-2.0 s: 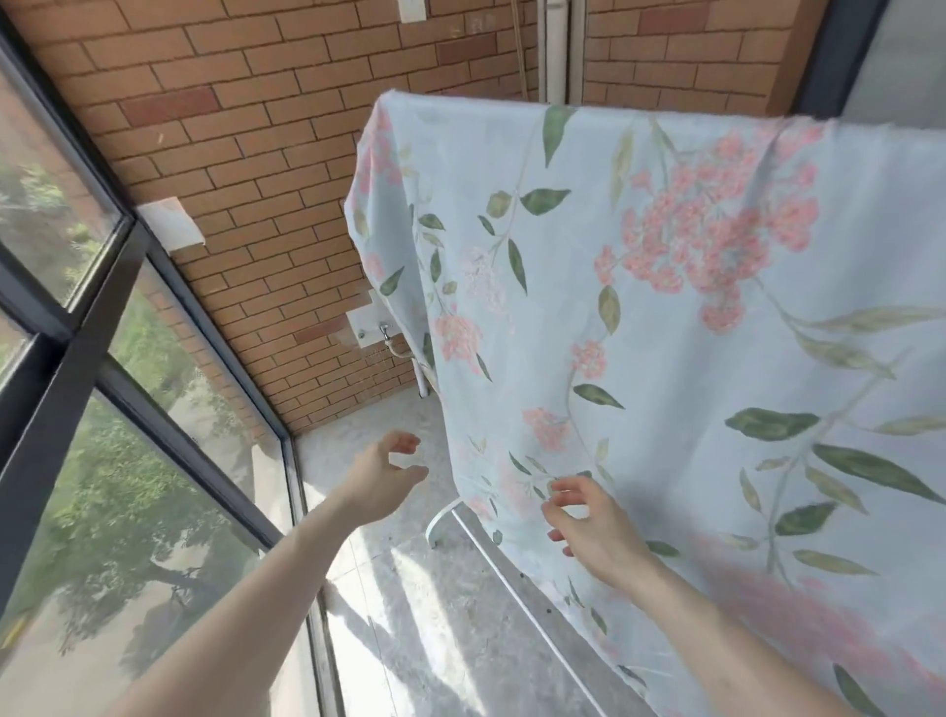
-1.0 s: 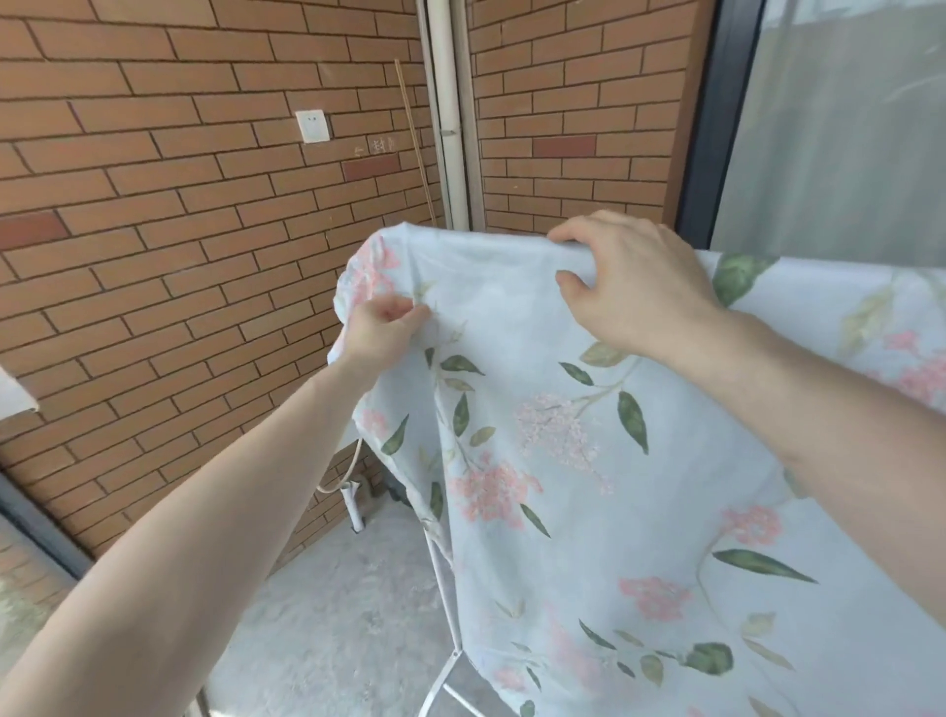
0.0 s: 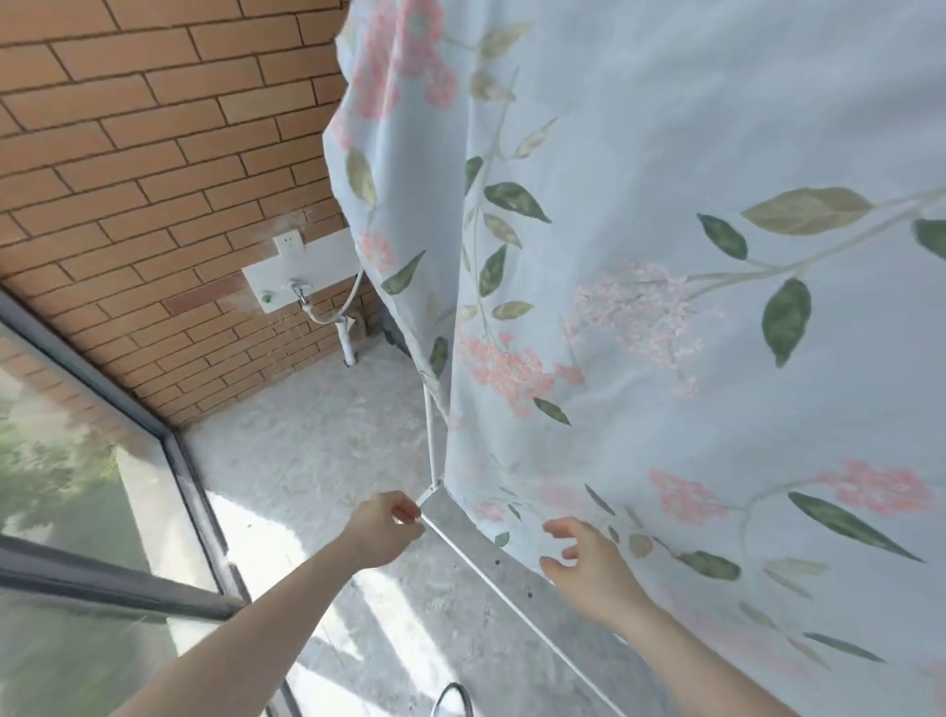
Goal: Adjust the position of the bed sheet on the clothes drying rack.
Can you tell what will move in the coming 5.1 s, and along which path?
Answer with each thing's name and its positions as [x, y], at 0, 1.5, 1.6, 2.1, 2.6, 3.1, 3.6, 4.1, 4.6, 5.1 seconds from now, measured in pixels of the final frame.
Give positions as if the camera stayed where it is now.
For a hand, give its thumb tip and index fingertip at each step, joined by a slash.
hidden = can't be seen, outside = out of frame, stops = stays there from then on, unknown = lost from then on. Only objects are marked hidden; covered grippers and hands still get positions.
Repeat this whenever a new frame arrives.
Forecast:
light blue floral bed sheet: [695, 310] [566, 442] [563, 446] [553, 448] [623, 462] [623, 462] [650, 561] [662, 529] stops
left hand: [419, 528]/[417, 519] [461, 496]/[454, 507] [456, 495]/[449, 506] [454, 496]/[446, 506] [496, 534]/[480, 542] [601, 627]/[584, 627] [606, 645]/[603, 657] [607, 712]/[596, 702] outside outside
right hand: [541, 559]/[542, 530] [515, 526]/[513, 535] [509, 529]/[509, 541] [502, 536]/[500, 546] [542, 590]/[549, 606] [637, 674]/[639, 694] [653, 699]/[649, 705] outside outside outside

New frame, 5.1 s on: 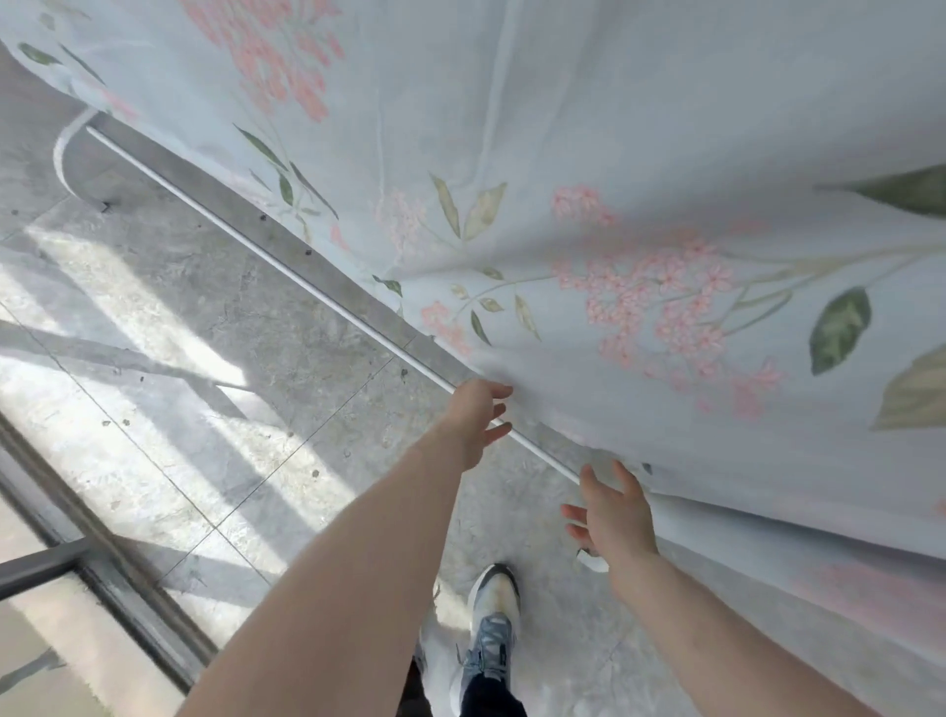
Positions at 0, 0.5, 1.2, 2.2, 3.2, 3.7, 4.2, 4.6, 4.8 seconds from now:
light blue floral bed sheet: [562, 222] [585, 238] [620, 251] [637, 294] outside outside outside outside outside
left hand: [506, 394]/[509, 385] [525, 405]/[527, 400] [537, 487]/[545, 471] [536, 433]/[523, 453] [381, 652]/[373, 567] unknown
right hand: [587, 462]/[613, 452] [611, 446]/[601, 440] [570, 479]/[541, 471] [659, 529]/[642, 546] [602, 637]/[628, 539] unknown

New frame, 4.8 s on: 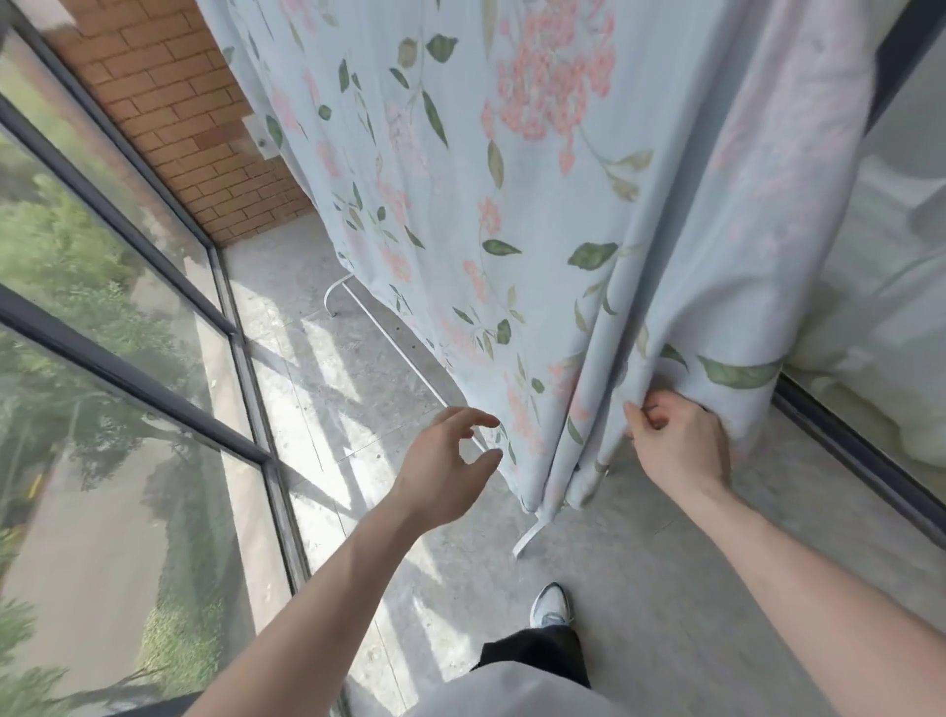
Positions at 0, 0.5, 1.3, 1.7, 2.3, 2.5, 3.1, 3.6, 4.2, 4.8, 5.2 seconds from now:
light blue floral bed sheet: [547, 207] [570, 182] outside outside outside outside [756, 12] outside outside outside outside
left hand: [496, 448]/[500, 421] [591, 357]/[588, 324] [712, 312]/[679, 280] [787, 237]/[767, 193] [905, 67]/[846, 77] [822, 149]/[824, 127] [833, 226]/[834, 245] [867, 25]/[868, 38] [788, 113]/[761, 98] [824, 208]/[804, 183] [864, 173]/[836, 193]
right hand: [631, 404]/[643, 430] [670, 364]/[708, 388] [786, 161]/[776, 142] [785, 110]/[793, 41] outside outside outside outside outside outside outside

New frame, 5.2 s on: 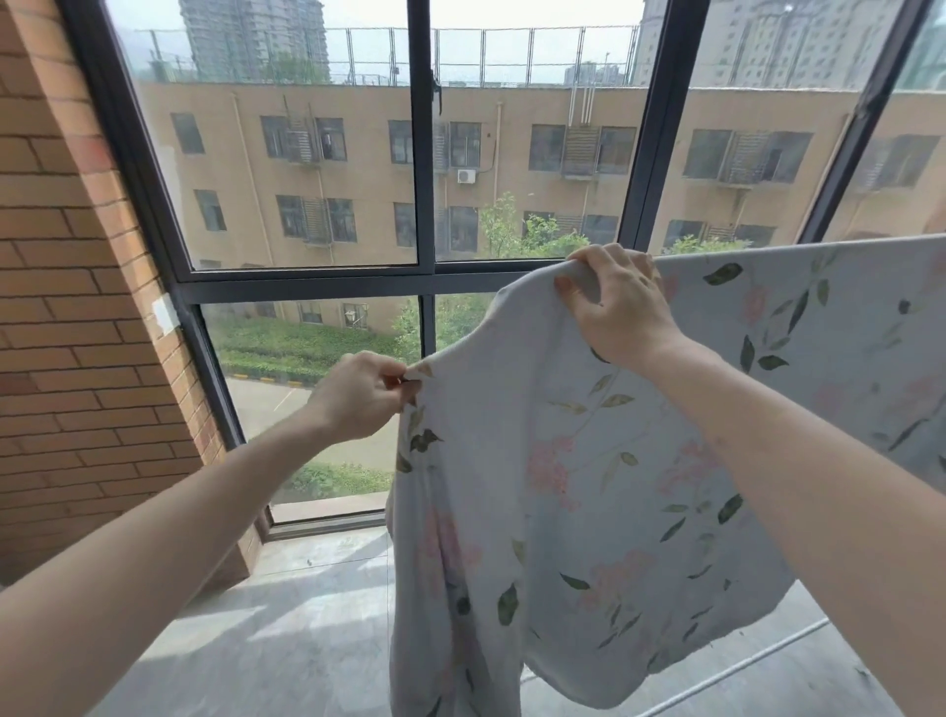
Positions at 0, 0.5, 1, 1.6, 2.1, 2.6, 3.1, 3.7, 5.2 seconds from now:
light blue floral bed sheet: [680, 466] [681, 465] [648, 428] [665, 415] [681, 407] [686, 381] [614, 406] [614, 406] [876, 314]
left hand: [414, 382]/[420, 397] [470, 398]/[484, 401] [488, 397]/[493, 384] [466, 386]/[461, 393] [456, 344]/[455, 344] [493, 301]/[477, 267] [646, 270]/[635, 226] [791, 271]/[778, 226] outside
right hand: [566, 271]/[569, 260] [568, 268]/[570, 262] [566, 272]/[567, 266] [573, 264]/[586, 261] [544, 238]/[562, 245] [586, 272]/[587, 233] [741, 311]/[753, 274] outside outside

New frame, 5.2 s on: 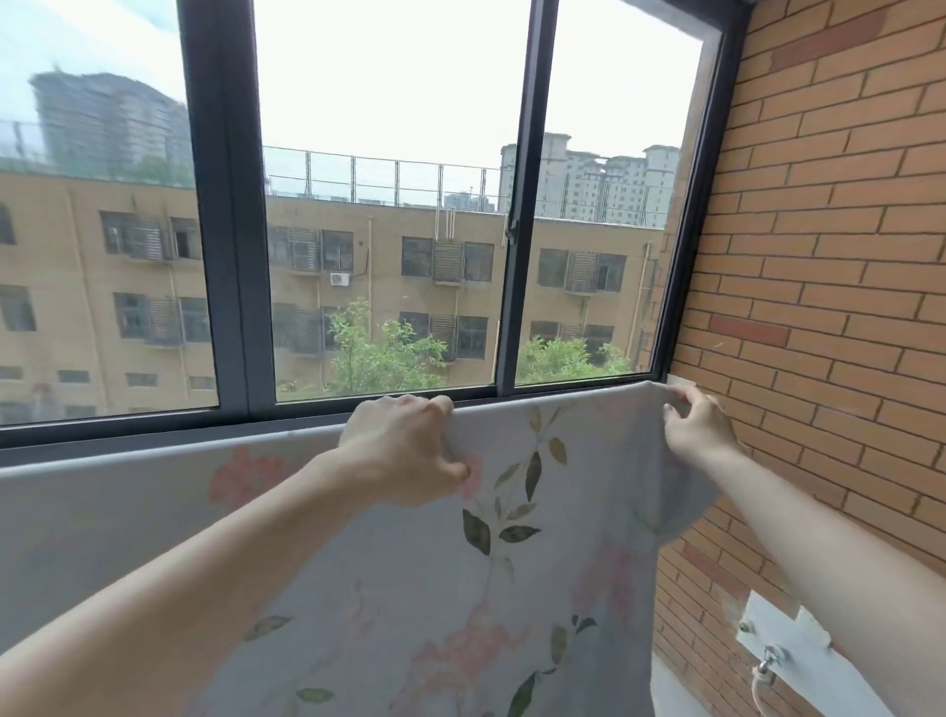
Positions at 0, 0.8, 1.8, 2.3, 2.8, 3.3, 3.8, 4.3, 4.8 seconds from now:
light blue floral bed sheet: [370, 569] [456, 569] [470, 568] [441, 597] [219, 644] [219, 644] [219, 644] [219, 644] outside
left hand: [471, 456]/[445, 426] [466, 456]/[441, 434] [456, 452]/[427, 442] [444, 457]/[419, 441] [117, 558]/[88, 462] unknown
right hand: [667, 407]/[669, 393] [669, 352]/[658, 355] [638, 364]/[633, 386] [553, 392]/[560, 422] [447, 462]/[436, 419] outside unknown

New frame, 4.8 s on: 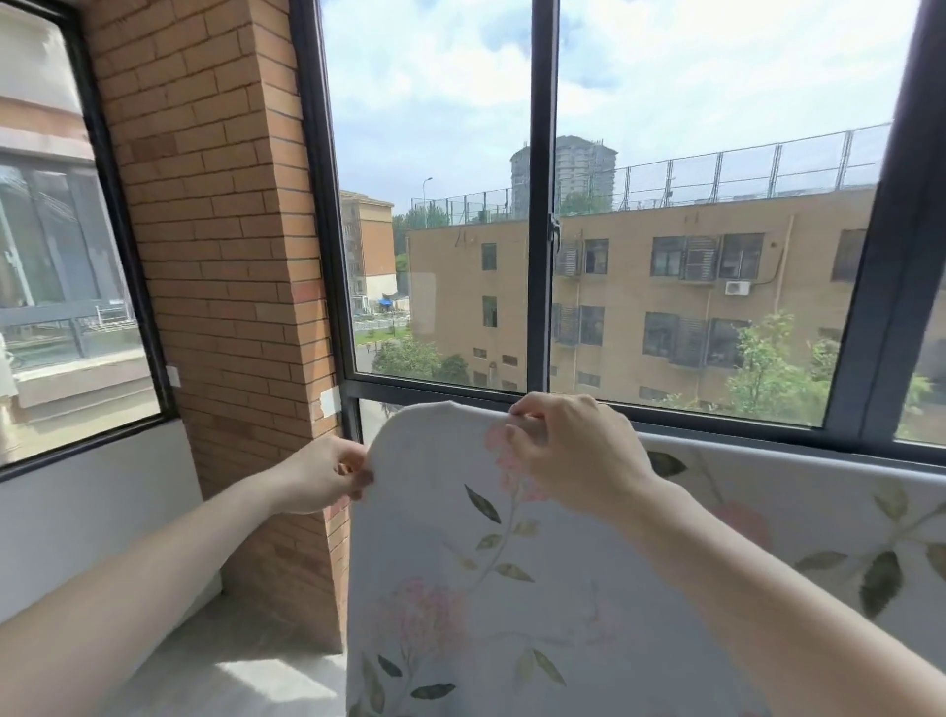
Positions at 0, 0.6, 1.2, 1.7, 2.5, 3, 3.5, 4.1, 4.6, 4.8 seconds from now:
light blue floral bed sheet: [636, 584] [607, 641] [619, 706] [618, 680] [621, 677] [647, 676] [628, 708] outside outside outside
left hand: [380, 474]/[379, 486] [388, 411]/[390, 421] [395, 424]/[410, 433] [377, 449]/[376, 461] [377, 455]/[389, 465] [401, 434]/[415, 439] [457, 433]/[442, 433] [469, 413]/[413, 443] [346, 502]/[358, 506] [341, 498]/[346, 507]
right hand: [517, 421]/[511, 419] [511, 406]/[546, 450] [498, 410]/[545, 462] [503, 415]/[555, 473] [495, 415]/[544, 469] [506, 415]/[552, 468] [508, 431]/[535, 442] [622, 423]/[666, 488] [575, 445]/[603, 437] [511, 437]/[533, 422]

